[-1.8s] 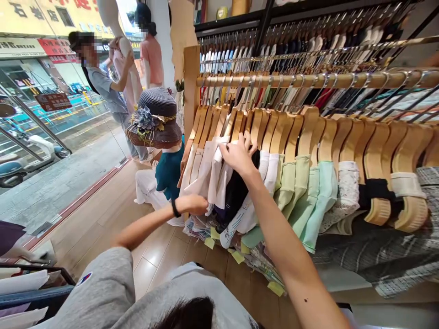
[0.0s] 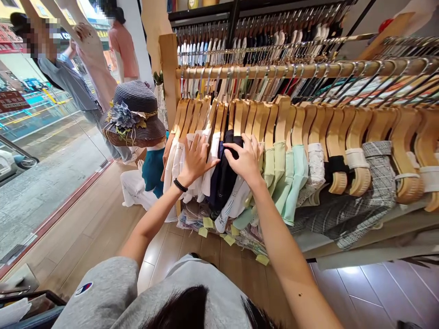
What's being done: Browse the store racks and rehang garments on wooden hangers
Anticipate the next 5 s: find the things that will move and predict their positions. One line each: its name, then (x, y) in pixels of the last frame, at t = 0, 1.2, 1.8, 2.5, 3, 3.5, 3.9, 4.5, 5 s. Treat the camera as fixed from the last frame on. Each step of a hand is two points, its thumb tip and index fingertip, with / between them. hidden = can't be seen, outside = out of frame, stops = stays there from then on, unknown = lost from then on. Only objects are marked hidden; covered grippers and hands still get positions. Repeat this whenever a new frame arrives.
left hand: (215, 158)/(212, 145) (228, 147)/(217, 149) (220, 149)/(215, 152) (219, 155)/(223, 140) (222, 157)/(222, 141) (221, 158)/(222, 142) (221, 158)/(224, 145) (278, 205)/(285, 204) (325, 194)/(320, 175)
right hand: (226, 151)/(224, 145) (242, 156)/(239, 140) (244, 150)/(242, 150) (239, 120)/(239, 107) (237, 119)/(227, 113) (236, 120)/(229, 116) (314, 148)/(305, 136) (309, 231)/(301, 226) (378, 245)/(357, 237)

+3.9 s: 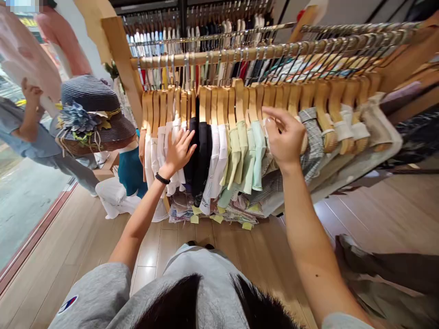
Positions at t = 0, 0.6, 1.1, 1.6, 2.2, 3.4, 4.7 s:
white floral garment on wooden hanger: (268, 154) (268, 154) (268, 154) (268, 154) (281, 175) (295, 176) (325, 181)
left hand: (195, 145)/(195, 132) (249, 175)/(254, 172) (280, 157)/(275, 143) (257, 155)/(261, 137) (255, 169)/(254, 150) (275, 181)/(268, 179) (317, 175)/(303, 177)
right hand: (266, 120)/(258, 110) (275, 190)/(268, 188) (318, 186)/(305, 185) (274, 145)/(264, 144) (283, 148)/(271, 146) (283, 150)/(274, 148) (352, 143)/(345, 134)

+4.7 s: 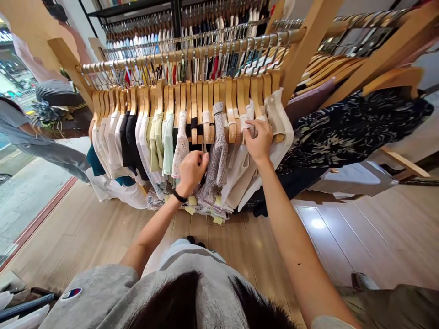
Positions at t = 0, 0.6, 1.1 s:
gray plaid garment on wooden hanger: (219, 154) (205, 153) (203, 152)
left hand: (206, 153)/(202, 156) (198, 146)/(199, 151) (197, 147)/(198, 149)
right hand: (246, 129)/(244, 122) (231, 133)/(224, 125) (232, 132)/(226, 124)

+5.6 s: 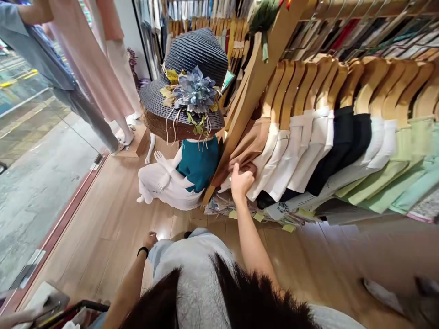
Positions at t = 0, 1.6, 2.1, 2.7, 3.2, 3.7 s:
left hand: (160, 233)/(157, 234) (100, 153)/(100, 155) (122, 127)/(122, 127) (137, 118)/(136, 120) (161, 90)/(163, 91) (185, 64)/(186, 66)

